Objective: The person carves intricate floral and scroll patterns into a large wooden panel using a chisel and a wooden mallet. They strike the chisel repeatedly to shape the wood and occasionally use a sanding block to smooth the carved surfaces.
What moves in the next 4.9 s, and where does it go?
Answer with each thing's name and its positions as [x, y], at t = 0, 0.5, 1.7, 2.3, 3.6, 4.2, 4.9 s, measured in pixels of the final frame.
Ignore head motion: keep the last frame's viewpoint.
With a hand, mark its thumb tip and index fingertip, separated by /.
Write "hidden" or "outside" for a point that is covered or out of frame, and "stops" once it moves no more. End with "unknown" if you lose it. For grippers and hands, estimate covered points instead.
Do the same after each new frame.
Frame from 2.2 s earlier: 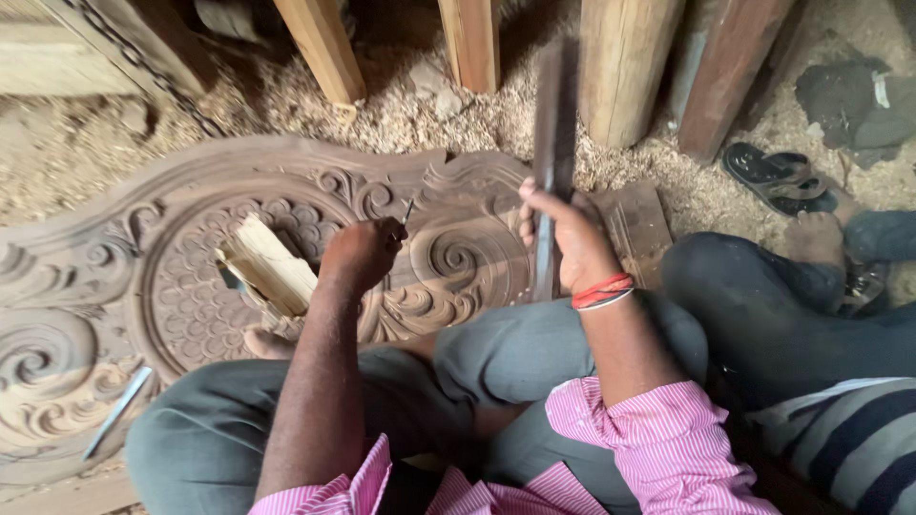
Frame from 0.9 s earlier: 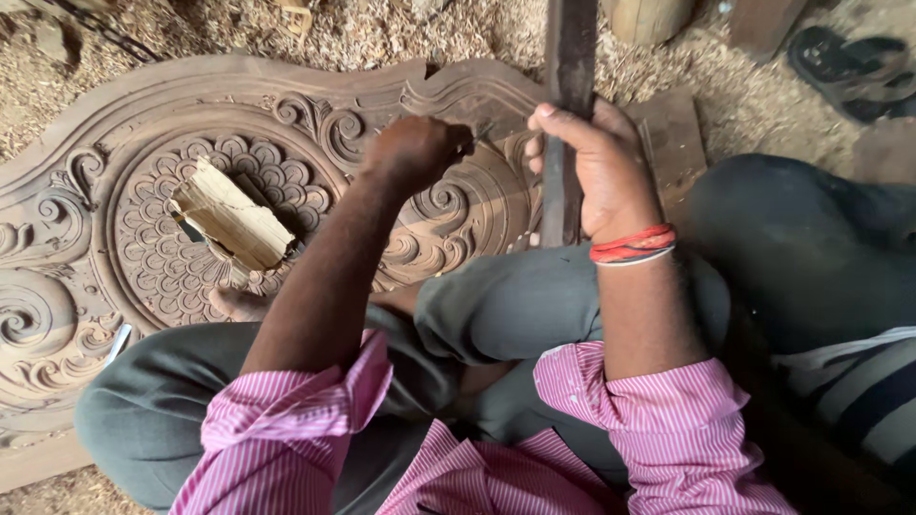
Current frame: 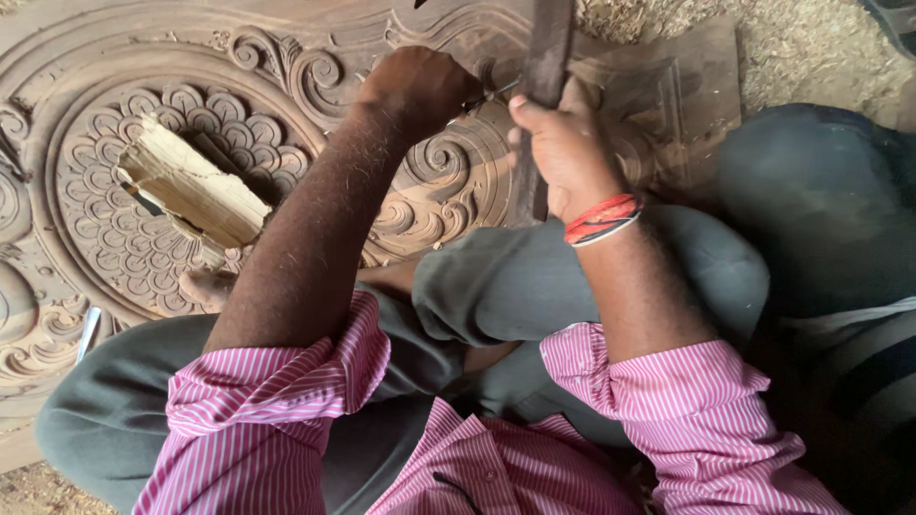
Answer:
dark wooden bar mallet: [544, 79] [531, 81] [538, 57] [482, 73] [587, 14] [551, 33] [524, 52]
thin metal carving chisel: [484, 99] [483, 79] [435, 100] hidden [408, 101] [471, 95] [461, 76]
left hand: [457, 101]/[458, 104] [447, 92]/[468, 88] [430, 104]/[419, 104] [419, 40]/[414, 45] [406, 98]/[405, 81] [443, 99]/[464, 99] [447, 83]/[455, 79]
right hand: [516, 100]/[526, 87] [504, 103]/[516, 89] [510, 77]/[520, 62] [454, 128]/[498, 32] [548, 27]/[562, 25] [519, 51]/[542, 1] [495, 84]/[549, 4]

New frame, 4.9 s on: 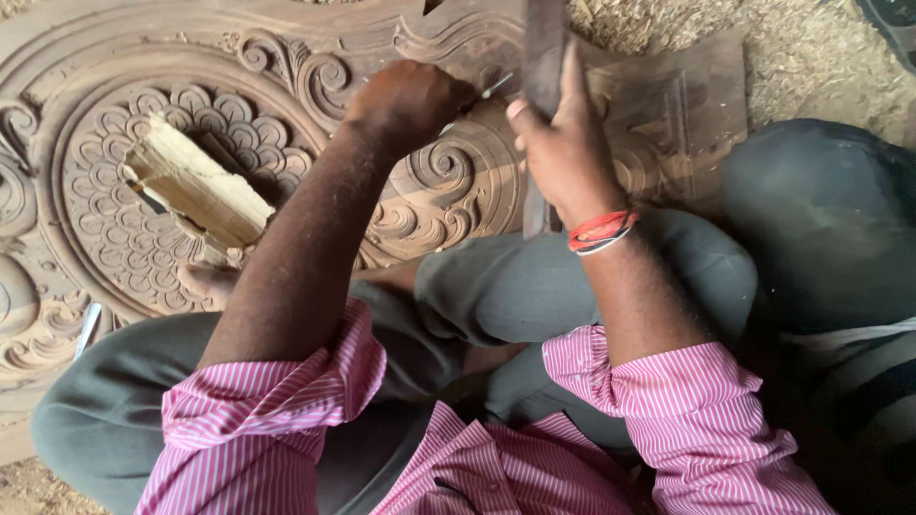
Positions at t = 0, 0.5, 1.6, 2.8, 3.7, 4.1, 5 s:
dark wooden bar mallet: [544, 83] [560, 82] [521, 80] [519, 70] [460, 89] [414, 104] [391, 109]
thin metal carving chisel: [478, 100] [483, 98] [447, 89] [391, 172] [387, 173] [390, 166] [394, 152]
left hand: [464, 107]/[472, 102] [458, 102]/[466, 102] [423, 105]/[427, 101] [410, 163]/[413, 162] [405, 155]/[409, 147] [410, 152]/[412, 146] [411, 138]/[406, 148]
right hand: [515, 114]/[570, 36] [528, 102]/[594, 33] [503, 108]/[518, 37] [524, 113]/[516, 62] [478, 135]/[468, 42] [436, 89]/[386, 75] [414, 97]/[390, 82]

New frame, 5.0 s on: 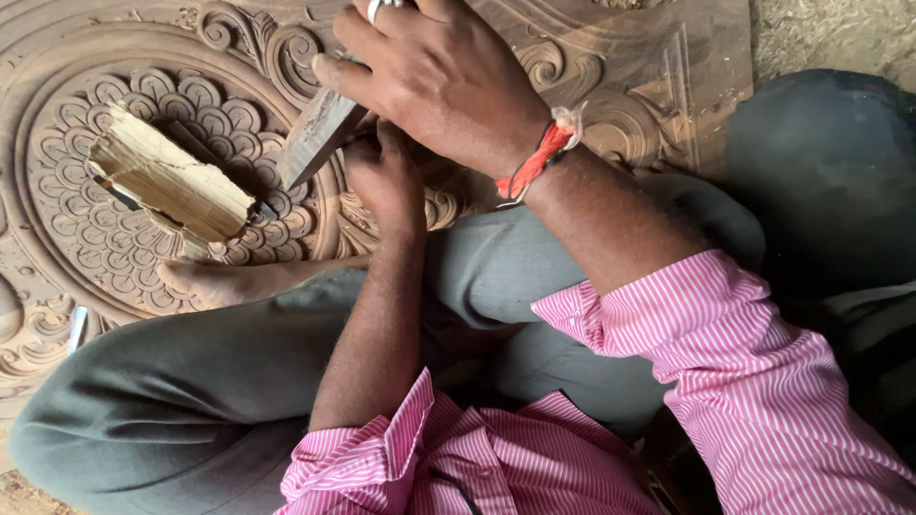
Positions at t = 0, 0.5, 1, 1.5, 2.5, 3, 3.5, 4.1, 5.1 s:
dark wooden bar mallet: [351, 93] [332, 86] hidden hidden [648, 79] [636, 97] [584, 100] [575, 93] [581, 89]
thin metal carving chisel: [369, 132] [366, 121] [374, 97] [351, 89] [478, 41] [511, 84] [513, 90] [500, 86] [517, 75]
left hand: [387, 115]/[383, 125] [385, 109]/[381, 108] [388, 89]/[385, 92] [369, 90]/[363, 81] [454, 60]/[466, 31] [492, 75]/[508, 68] [507, 80]/[516, 65] [485, 87]/[510, 79] [492, 68]/[488, 60]

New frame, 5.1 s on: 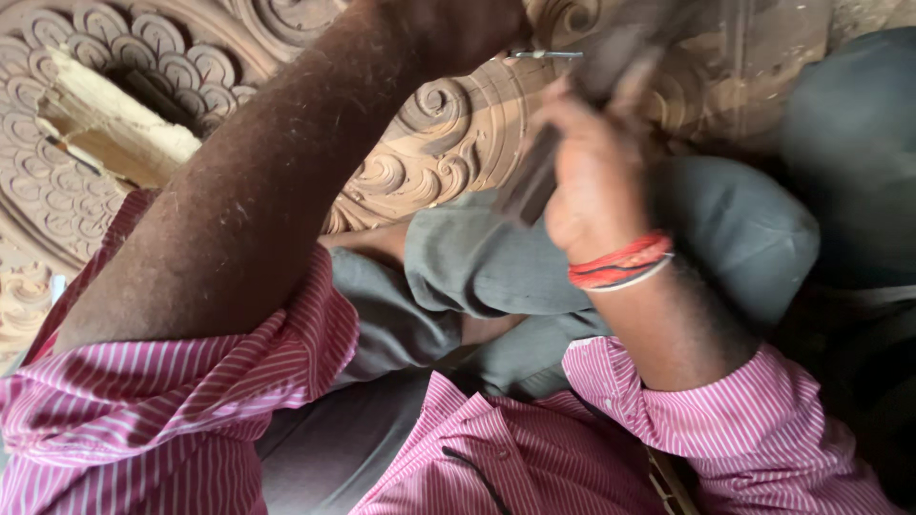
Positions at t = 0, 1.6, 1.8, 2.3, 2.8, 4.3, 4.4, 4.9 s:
dark wooden bar mallet: [601, 72] [619, 53] outside [526, 46] [561, 38] [552, 24] [543, 34] [907, 263]
thin metal carving chisel: [527, 54] hidden hidden hidden [256, 154] [236, 166] [226, 165] [280, 171]
left hand: [499, 46]/[494, 36] outside outside [456, 25]/[470, 28] [265, 148]/[269, 148] [248, 159]/[245, 146] [244, 155]/[232, 133] [284, 147]/[289, 151]
right hand: [558, 93]/[641, 25] [623, 3]/[623, 6] outside outside [519, 35]/[521, 45] [530, 15]/[524, 40] [513, 47]/[516, 46] [761, 419]/[869, 259]

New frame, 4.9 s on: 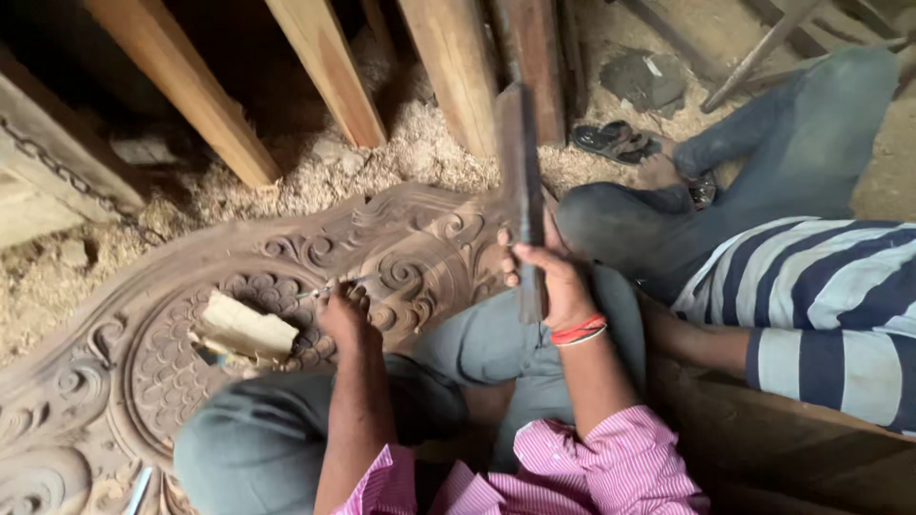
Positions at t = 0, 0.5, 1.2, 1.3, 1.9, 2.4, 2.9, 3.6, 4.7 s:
dark wooden bar mallet: [522, 200] [527, 249] [528, 200] [506, 181] [493, 172] [498, 204] [482, 216] [461, 222] [461, 238]
thin metal carving chisel: [329, 290] [332, 277] [369, 261] [372, 265] [392, 264] [387, 270] [349, 281] [363, 271] [383, 295]
left hand: [335, 275]/[334, 281] [347, 281]/[340, 280] [380, 259]/[369, 259] [385, 262]/[375, 260] [405, 260]/[401, 257] [388, 279]/[387, 273] [365, 287]/[358, 290] [391, 262]/[385, 281] [543, 383]/[546, 374]
right hand: [525, 256]/[527, 210] [532, 286]/[507, 249] [544, 230]/[500, 201] [510, 215]/[491, 186] [480, 191]/[486, 189] [493, 201]/[485, 210] [473, 229]/[475, 204] [453, 264]/[462, 214] [462, 286]/[472, 233]

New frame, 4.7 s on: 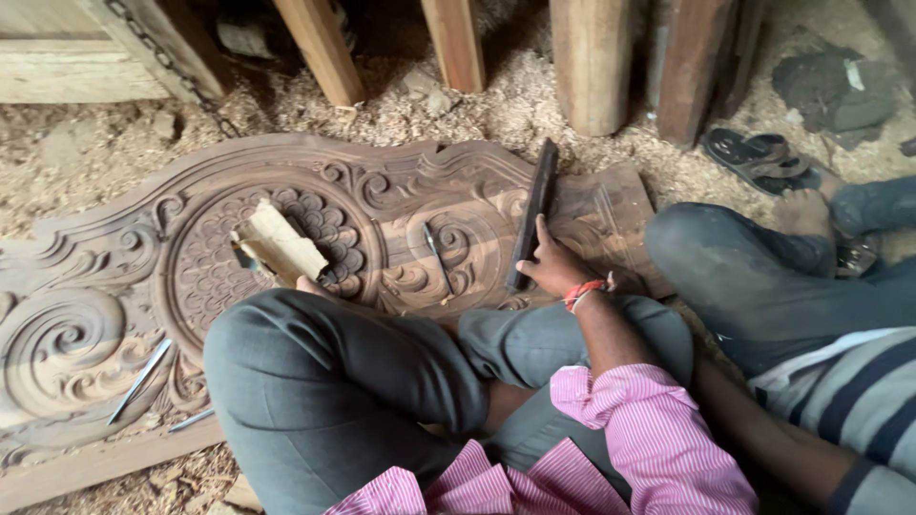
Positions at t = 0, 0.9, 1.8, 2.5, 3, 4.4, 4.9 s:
dark wooden bar mallet: [532, 215] [537, 205] [528, 209] [512, 181] [527, 178] [528, 194] [528, 187]
left hand: [575, 427]/[582, 418] outside [507, 410]/[493, 385] [466, 326]/[452, 311] [447, 325]/[439, 317] [449, 315]/[443, 317] [476, 299]/[456, 242]
right hand: [520, 266]/[546, 211] [519, 260]/[541, 215] [516, 235]/[526, 215] [497, 224]/[495, 207] [500, 223]/[495, 207] [513, 209]/[556, 179] [670, 183]/[622, 151]

